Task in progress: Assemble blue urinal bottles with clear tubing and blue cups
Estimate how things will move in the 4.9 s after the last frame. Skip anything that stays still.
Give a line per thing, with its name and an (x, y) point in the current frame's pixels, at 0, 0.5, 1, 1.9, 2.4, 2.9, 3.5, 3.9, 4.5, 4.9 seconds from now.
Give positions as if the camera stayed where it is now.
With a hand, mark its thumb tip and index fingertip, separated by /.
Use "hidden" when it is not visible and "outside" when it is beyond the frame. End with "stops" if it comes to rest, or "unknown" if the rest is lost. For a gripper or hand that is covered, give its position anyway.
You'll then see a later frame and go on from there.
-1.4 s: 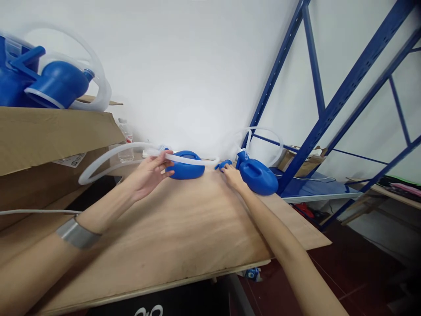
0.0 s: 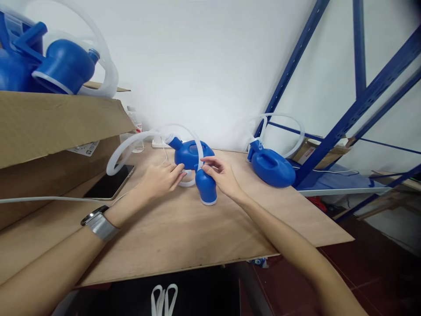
clear plastic tubing: (135, 138) (135, 137) (140, 135) (142, 134) stops
blue cup with white rim: (207, 186) (201, 179) (205, 188) (207, 186) stops
left hand: (185, 172)/(179, 170) (183, 166)/(179, 162) (177, 170)/(180, 162) (175, 172)/(177, 166) (177, 177)/(178, 168) (174, 172)/(172, 172) (176, 171)/(171, 173) (176, 171)/(171, 170) (176, 171)/(175, 165) (180, 175)/(185, 169)
right hand: (202, 166)/(200, 159) (194, 186)/(195, 164) (206, 189)/(199, 171) (210, 177)/(200, 171) (204, 191)/(199, 170) (204, 195)/(199, 169) (205, 198)/(197, 173) (203, 196)/(198, 170) (201, 192)/(197, 169) (205, 191)/(200, 169)

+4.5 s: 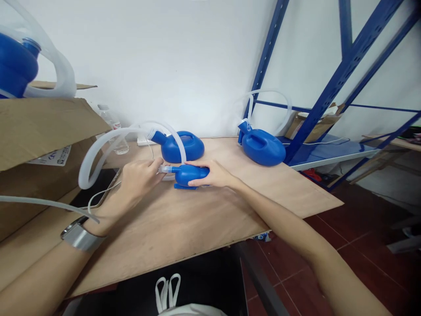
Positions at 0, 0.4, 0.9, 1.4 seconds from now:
left hand: (161, 167)/(159, 161) (164, 170)/(169, 164) (167, 174)/(163, 175) (172, 176)/(164, 179)
right hand: (187, 184)/(183, 162) (192, 182)/(185, 161) (193, 187)/(185, 165) (196, 186)/(185, 163)

